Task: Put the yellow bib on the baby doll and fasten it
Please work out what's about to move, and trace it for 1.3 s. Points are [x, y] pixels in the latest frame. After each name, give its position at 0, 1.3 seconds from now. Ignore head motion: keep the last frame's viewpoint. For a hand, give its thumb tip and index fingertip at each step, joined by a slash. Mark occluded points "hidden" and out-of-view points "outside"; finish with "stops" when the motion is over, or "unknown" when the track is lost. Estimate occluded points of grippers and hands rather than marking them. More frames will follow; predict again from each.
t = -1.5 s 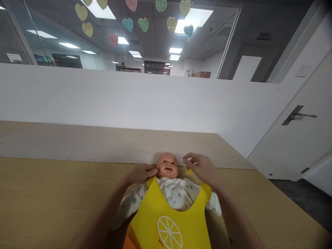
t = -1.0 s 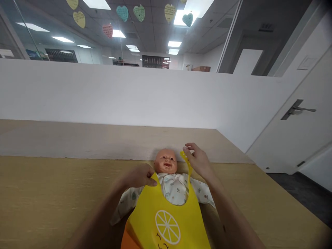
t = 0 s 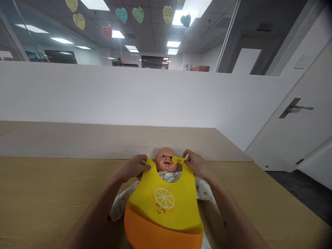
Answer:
left hand: [150, 168]/[148, 167] [142, 189]/[145, 177]
right hand: [186, 161]/[183, 159] [189, 186]/[186, 178]

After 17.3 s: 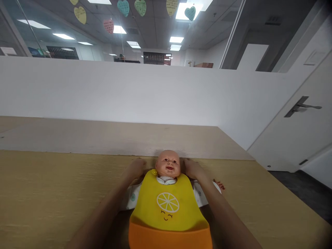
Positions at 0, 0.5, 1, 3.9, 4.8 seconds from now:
yellow bib with orange pocket: [168, 213] [169, 220] [171, 233] hidden hidden
baby doll in white onesie: [168, 206] [168, 206] [169, 216] outside outside

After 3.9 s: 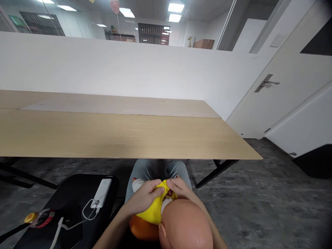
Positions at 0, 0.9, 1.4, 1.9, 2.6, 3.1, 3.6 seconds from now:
yellow bib with orange pocket: [149, 211] [148, 210] [148, 210] [145, 213] [144, 222] [148, 216] [152, 216]
baby doll in white onesie: [171, 218] [170, 217] [169, 216] [167, 214] hidden hidden [160, 193]
left hand: [166, 188]/[166, 196] [163, 190]/[164, 189] [160, 190]/[167, 182] [151, 197]/[158, 184] unknown
right hand: [168, 180]/[169, 193] [168, 176]/[168, 188] [173, 171]/[172, 184] [176, 169]/[169, 177] [181, 170]/[188, 183] [181, 176]/[181, 177] [172, 183]/[167, 178]

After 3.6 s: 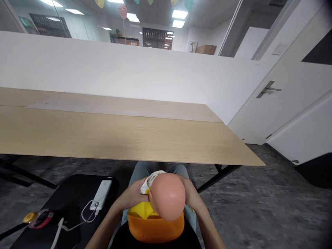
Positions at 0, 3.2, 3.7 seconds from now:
yellow bib with orange pocket: [153, 221] [168, 138] [168, 135]
baby doll in white onesie: [161, 197] [168, 141] [168, 140]
right hand: [174, 188]/[169, 182] [174, 126]/[172, 128] [181, 118]/[183, 125]

